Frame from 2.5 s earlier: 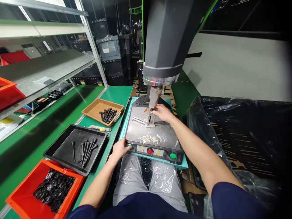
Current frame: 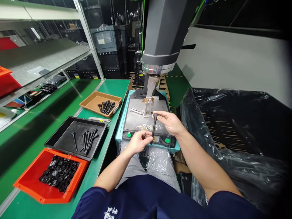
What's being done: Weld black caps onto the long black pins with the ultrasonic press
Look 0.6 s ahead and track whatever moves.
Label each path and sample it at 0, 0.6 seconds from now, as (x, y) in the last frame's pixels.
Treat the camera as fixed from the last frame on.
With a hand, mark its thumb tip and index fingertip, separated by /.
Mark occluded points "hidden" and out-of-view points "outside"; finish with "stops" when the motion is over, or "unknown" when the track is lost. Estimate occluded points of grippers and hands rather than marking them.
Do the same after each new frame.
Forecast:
right hand: (156, 117)/(152, 113) (155, 123)/(151, 117)

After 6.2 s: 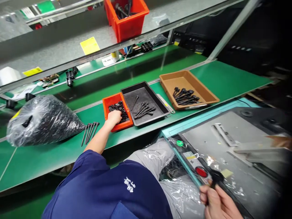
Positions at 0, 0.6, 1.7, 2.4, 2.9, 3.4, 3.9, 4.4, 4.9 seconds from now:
long black pin: hidden (196, 172) (196, 171) (237, 176) (278, 149) (289, 152) (285, 148) stops
small black cap: hidden hidden (203, 164) (249, 171) outside outside outside outside outside
left hand: (121, 117)/(120, 117) (119, 109)/(120, 108) (210, 171)/(219, 165) (277, 185)/(269, 177) outside outside outside outside outside

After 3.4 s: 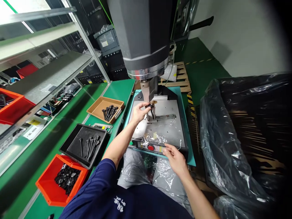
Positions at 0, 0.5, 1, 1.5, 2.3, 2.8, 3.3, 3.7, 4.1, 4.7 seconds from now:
clear plastic film sheet: (148, 162) (148, 162) (148, 162) (148, 162) (151, 165) (152, 155) (147, 126) (149, 123) (150, 126) (151, 126)
left hand: (151, 107)/(148, 105) (150, 104)/(148, 104) (150, 105)/(150, 105) (148, 107)/(151, 105) (129, 139)/(128, 134) (134, 141)/(133, 142) (130, 110)/(130, 110) (133, 101)/(132, 103) (132, 105)/(131, 103) (144, 108)/(150, 105)
right hand: (164, 148)/(163, 145) (166, 152)/(164, 148) (166, 154)/(165, 151) (166, 154)/(165, 152) (183, 144)/(186, 140) (169, 134)/(173, 136) (165, 101)/(172, 101) (161, 93)/(166, 93) unknown

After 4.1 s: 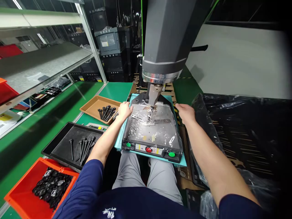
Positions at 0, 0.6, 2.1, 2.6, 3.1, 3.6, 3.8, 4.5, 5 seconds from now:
clear plastic film sheet: (151, 128) (152, 128) (149, 129) (150, 130) (149, 128) (149, 132) (149, 146) (148, 155) (149, 156)
left hand: (134, 106)/(132, 105) (147, 110)/(152, 108) (131, 153)/(127, 159) (126, 153)/(124, 158) (123, 141)/(119, 138) (121, 146)/(116, 140) (120, 159)/(116, 152) (120, 171)/(118, 166) (117, 171)/(116, 170)

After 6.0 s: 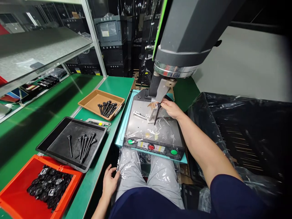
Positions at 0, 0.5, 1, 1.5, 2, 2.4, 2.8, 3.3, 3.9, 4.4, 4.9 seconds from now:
long black pin: (157, 114) (164, 115) (162, 148) (158, 166) (156, 166) (155, 167) (153, 168) (91, 199) outside outside outside
small black cap: (159, 105) (170, 106) (168, 134) (161, 154) (159, 154) (159, 154) (155, 155) (90, 187) outside outside outside
clear plastic film sheet: (150, 155) (149, 153) (147, 149) stops
left hand: (118, 171)/(117, 169) (120, 170)/(119, 166) (154, 155)/(154, 148) (162, 168)/(160, 165) (160, 168)/(159, 166) (159, 168)/(158, 166) (156, 169)/(155, 167) (97, 211)/(99, 203) outside outside (116, 195)/(118, 190)
right hand: (159, 104)/(157, 105) (173, 105)/(167, 103) (174, 134)/(164, 130) (164, 152)/(158, 149) (162, 153)/(156, 150) (161, 153)/(156, 150) (157, 153)/(152, 150) (132, 166)/(128, 162) (134, 174)/(130, 171) unknown

